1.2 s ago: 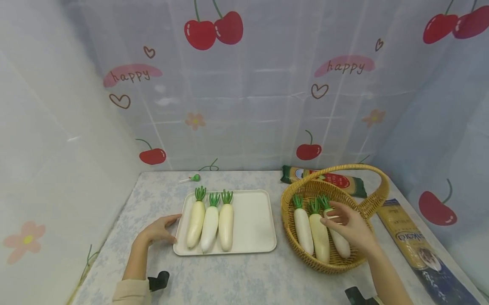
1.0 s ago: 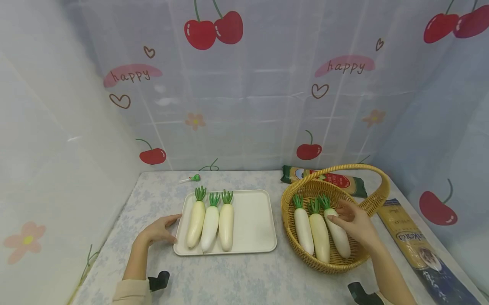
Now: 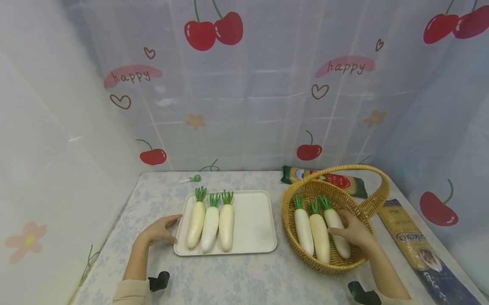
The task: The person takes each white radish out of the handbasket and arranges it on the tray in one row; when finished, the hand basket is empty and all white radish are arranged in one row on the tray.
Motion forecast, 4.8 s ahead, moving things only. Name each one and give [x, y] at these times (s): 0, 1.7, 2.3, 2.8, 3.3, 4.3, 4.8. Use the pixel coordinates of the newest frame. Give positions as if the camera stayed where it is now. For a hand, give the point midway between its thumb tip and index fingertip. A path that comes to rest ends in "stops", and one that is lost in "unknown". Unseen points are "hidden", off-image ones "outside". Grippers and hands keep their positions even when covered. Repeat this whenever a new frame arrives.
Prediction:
white radish with green top: [337, 232] [333, 223] [330, 231] [322, 243] [317, 257] [293, 274] [267, 260]
right hand: [337, 219] [336, 212] [333, 221] [324, 233] [318, 244] [292, 262] [269, 248]

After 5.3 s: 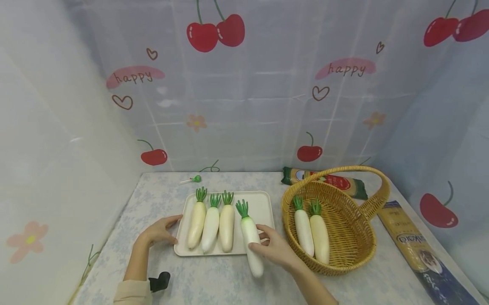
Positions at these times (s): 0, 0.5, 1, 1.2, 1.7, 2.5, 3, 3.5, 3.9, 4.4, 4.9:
white radish with green top: [251, 244] [251, 232] [247, 227] [246, 226] [243, 226] [238, 227] stops
right hand: [254, 235] [253, 224] [251, 219] [250, 219] [247, 219] [243, 221] [238, 225] [236, 228] [237, 228] [243, 222] [246, 225]

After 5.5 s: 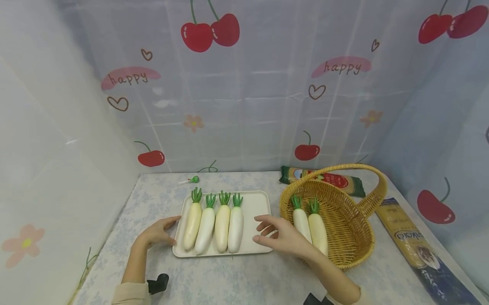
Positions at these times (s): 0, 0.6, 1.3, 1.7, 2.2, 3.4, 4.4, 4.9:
cream-colored radish with green top: [319, 235] [319, 235] [319, 235] [319, 235] [319, 236] [321, 236] [323, 232] [321, 220]
right hand: [255, 229] [284, 218] [304, 215] [308, 211] [313, 213] [316, 221] [319, 217] [318, 207]

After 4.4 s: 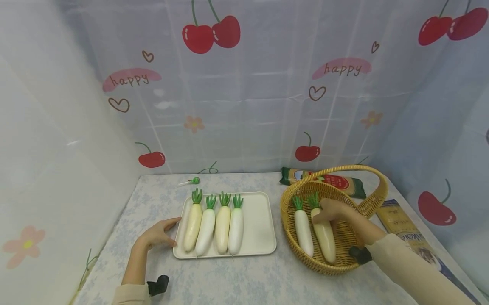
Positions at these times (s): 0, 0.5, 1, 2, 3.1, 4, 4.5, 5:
cream-colored radish with green top: [323, 233] [321, 221] [325, 232] [306, 272] [253, 251] [250, 236] [249, 233] [249, 230]
right hand: [319, 218] [318, 208] [319, 213] [298, 255] [250, 224] [255, 214] [252, 217] [252, 218]

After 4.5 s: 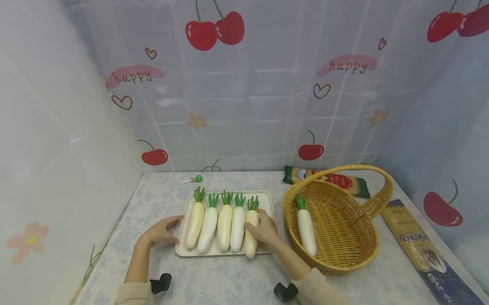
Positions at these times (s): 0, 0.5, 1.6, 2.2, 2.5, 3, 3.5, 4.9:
right hand: [254, 216] [255, 217] [252, 219] [252, 221] [253, 225] [275, 226] [312, 228] [309, 227]

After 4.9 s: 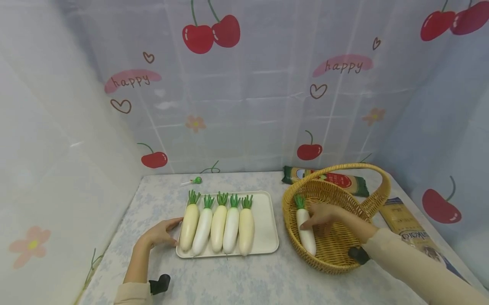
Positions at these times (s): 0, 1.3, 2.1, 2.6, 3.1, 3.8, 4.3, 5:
white radish with green top: [306, 230] [314, 222] [325, 229] [333, 246] [333, 263] [312, 274] [281, 263] [263, 238]
right hand: [308, 226] [309, 211] [324, 213] [330, 227] [328, 239] [305, 256] [275, 240] [264, 222]

